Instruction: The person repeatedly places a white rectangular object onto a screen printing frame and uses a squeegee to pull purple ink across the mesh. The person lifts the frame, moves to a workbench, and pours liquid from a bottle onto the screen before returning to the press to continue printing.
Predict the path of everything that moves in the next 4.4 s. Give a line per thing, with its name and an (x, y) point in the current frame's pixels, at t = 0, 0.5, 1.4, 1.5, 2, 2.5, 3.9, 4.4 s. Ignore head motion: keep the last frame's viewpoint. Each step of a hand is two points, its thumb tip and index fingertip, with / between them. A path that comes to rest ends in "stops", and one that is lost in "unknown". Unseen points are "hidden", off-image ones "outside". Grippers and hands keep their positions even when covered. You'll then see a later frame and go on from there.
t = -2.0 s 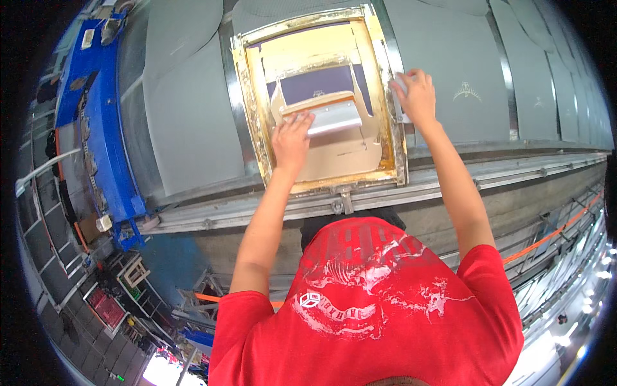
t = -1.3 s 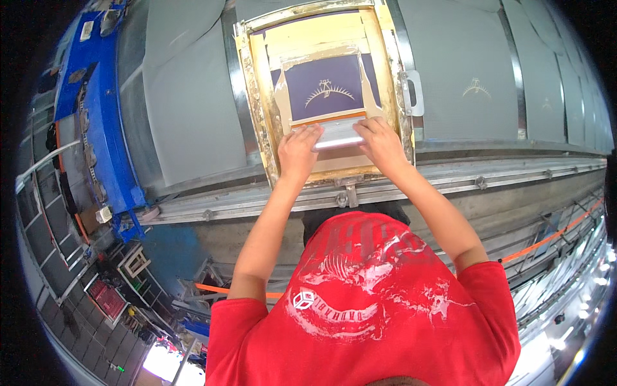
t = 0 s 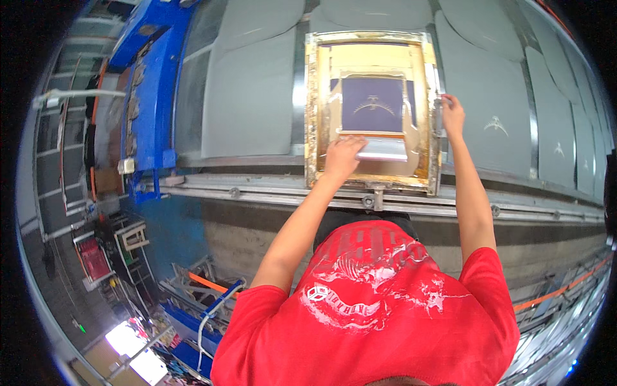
yellow screen printing frame: (372, 110) (280, 102) (294, 138) (291, 136) (284, 126) (284, 126) (296, 124) (281, 128)
metal-handled squeegee: (374, 148) (291, 144) (289, 200) (291, 179) (298, 119) (295, 149) (297, 138) (260, 152)
left hand: (355, 155)/(365, 141) (273, 157)/(280, 142) (269, 209)/(278, 194) (271, 188)/(280, 173) (277, 122)/(286, 113) (274, 158)/(284, 145) (280, 151)/(288, 137) (249, 160)/(240, 155)
right hand: (442, 97)/(443, 96) (355, 88)/(357, 87) (364, 125)/(366, 123) (361, 127)/(367, 126) (320, 128)/(319, 114) (317, 161)/(316, 142) (372, 116)/(372, 116) (374, 109)/(373, 107)

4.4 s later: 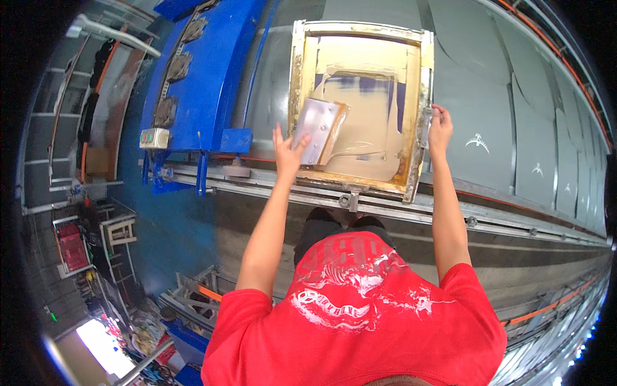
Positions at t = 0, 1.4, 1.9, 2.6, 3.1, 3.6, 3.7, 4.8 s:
yellow screen printing frame: (361, 109) (315, 213) (256, 227) (393, 318) (301, 230) (362, 13) outside hidden
metal-handled squeegee: (319, 132) (271, 267) (245, 268) (274, 286) (220, 215) (236, 56) (244, 29) hidden
left hand: (307, 138)/(295, 133) (274, 285)/(270, 269) (249, 283)/(251, 267) (270, 306)/(264, 279) (208, 227)/(221, 217) (210, 52)/(223, 66) (223, 23)/(235, 39) unknown
right hand: (436, 109)/(433, 107) (398, 93)/(386, 88) (302, 136)/(296, 134) (503, 273)/(499, 265) (451, 231)/(444, 218) (496, 113)/(483, 106) (500, 88)/(489, 82) (580, 74)/(577, 72)

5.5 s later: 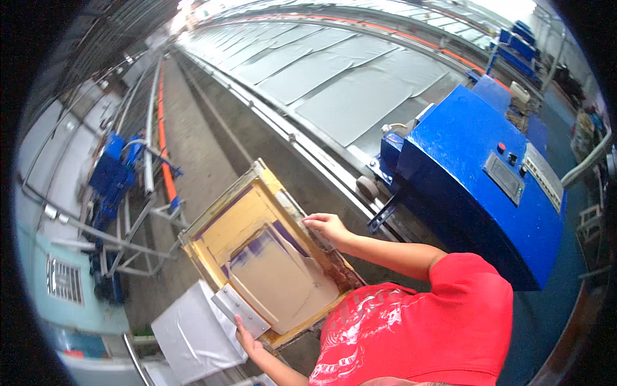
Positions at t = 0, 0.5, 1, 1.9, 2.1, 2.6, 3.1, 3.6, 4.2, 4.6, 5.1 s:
yellow screen printing frame: (270, 256) (232, 174) (236, 117) (289, 75) (289, 75) (289, 78) (286, 70) (286, 70) (286, 70) (286, 70) (292, 75)
metal-handled squeegee: (243, 311) (199, 211) (205, 144) (276, 80) (273, 79) (267, 92) (281, 86) (293, 76) (302, 67) (281, 83) (273, 90)
left hand: (235, 317)/(242, 316) (189, 212)/(199, 219) (198, 142)/(204, 151) (270, 75)/(273, 85) (267, 75)/(270, 83) (256, 93)/(262, 88) (271, 86)/(278, 81) (284, 76)/(291, 73) (293, 66)/(299, 64) (272, 81)/(278, 80) (261, 90)/(269, 85)
right hand: (306, 223)/(304, 223) (269, 152)/(269, 152) (266, 99)/(266, 101) (329, 91)/(335, 90) (324, 89)/(331, 87) (323, 91)/(330, 89) (319, 89)/(327, 87) (296, 83)/(300, 77) (307, 72)/(311, 66) (283, 93)/(288, 85) (322, 85)/(326, 85)

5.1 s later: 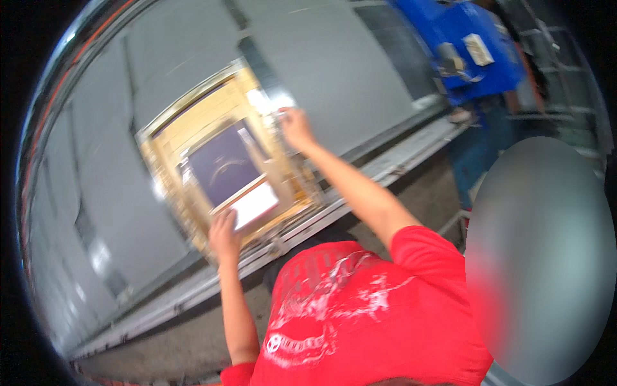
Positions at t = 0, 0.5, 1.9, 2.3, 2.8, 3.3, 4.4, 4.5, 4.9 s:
yellow screen printing frame: (228, 162) (237, 167) (257, 177) (243, 169) (243, 169) (243, 169) (249, 168) (249, 165) (280, 163)
metal-handled squeegee: (248, 205) (255, 202) (304, 240) (233, 132) (278, 211) (254, 147) (308, 217) (303, 212) (292, 224)
left hand: (236, 229)/(234, 211) (251, 229)/(247, 212) (285, 268)/(289, 247) (208, 164)/(209, 139) (257, 235)/(261, 212) (226, 175)/(230, 152) (287, 241)/(290, 220) (284, 236)/(286, 214) (280, 264)/(277, 238)
right hand: (282, 117)/(281, 111) (271, 111)/(268, 110) (341, 92)/(334, 91) (266, 128)/(252, 93) (324, 209)/(306, 189) (293, 142)/(279, 122) (344, 75)/(340, 72) (338, 72)/(333, 71) (343, 97)/(336, 93)

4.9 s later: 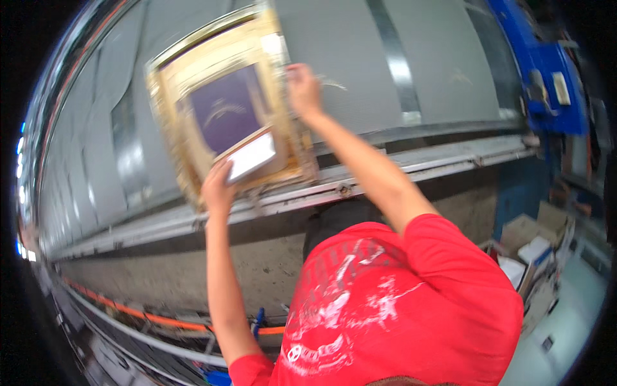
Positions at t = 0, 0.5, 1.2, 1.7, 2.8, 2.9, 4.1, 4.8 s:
yellow screen printing frame: (231, 108) (244, 97) (242, 101) (225, 113) (229, 113) (229, 113) (229, 113) (222, 115)
metal-handled squeegee: (246, 156) (237, 165) (240, 159) (211, 161) (221, 87) (223, 91) (233, 147) (226, 160)
left hand: (228, 182)/(230, 161) (223, 184)/(225, 163) (220, 177)/(227, 156) (197, 175)/(203, 159) (205, 105)/(213, 91) (207, 107)/(214, 94) (221, 159)/(224, 146) (213, 178)/(213, 160)
right hand: (290, 72)/(290, 69) (277, 89)/(279, 83) (279, 88)/(276, 86) (279, 80)/(279, 79) (242, 94)/(239, 78) (246, 96)/(242, 81) (286, 89)/(294, 80) (279, 80)/(283, 78)

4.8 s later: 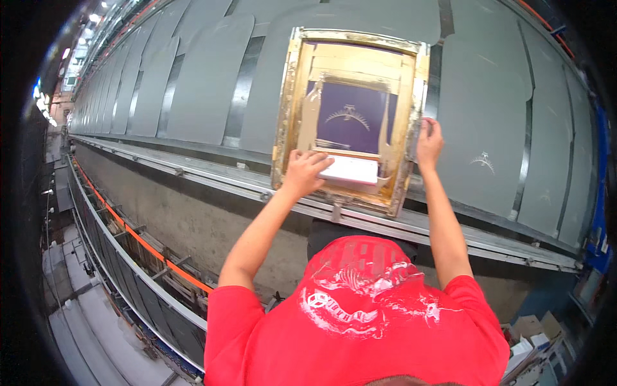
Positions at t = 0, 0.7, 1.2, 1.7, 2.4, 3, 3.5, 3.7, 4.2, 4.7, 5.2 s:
yellow screen printing frame: (351, 121) (350, 117) (350, 114) (350, 114) (350, 114) (345, 115) (243, 97) (243, 101) stops
metal-handled squeegee: (345, 168) (332, 183) (356, 99) (343, 148) (345, 150) (337, 158) (240, 139) (230, 149) (239, 114) (238, 118) (247, 82)
left hand: (322, 178)/(333, 161) (305, 186)/(319, 175) (326, 101)/(340, 95) (317, 145)/(331, 136) (320, 148)/(332, 140) (309, 164)/(319, 150) (222, 148)/(228, 135) (214, 155)/(219, 143) (223, 120)/(229, 111) (223, 121)/(230, 113) (231, 88)/(238, 80)
right hand: (427, 122)/(427, 120) (421, 119)/(421, 116) (384, 105)/(388, 90) (370, 164)/(368, 146) (368, 167)/(369, 147) (420, 109)/(422, 108) (297, 93)/(301, 92) (295, 95)/(298, 92) (278, 96)/(287, 87) (252, 129)/(250, 115) (261, 88)/(262, 77)

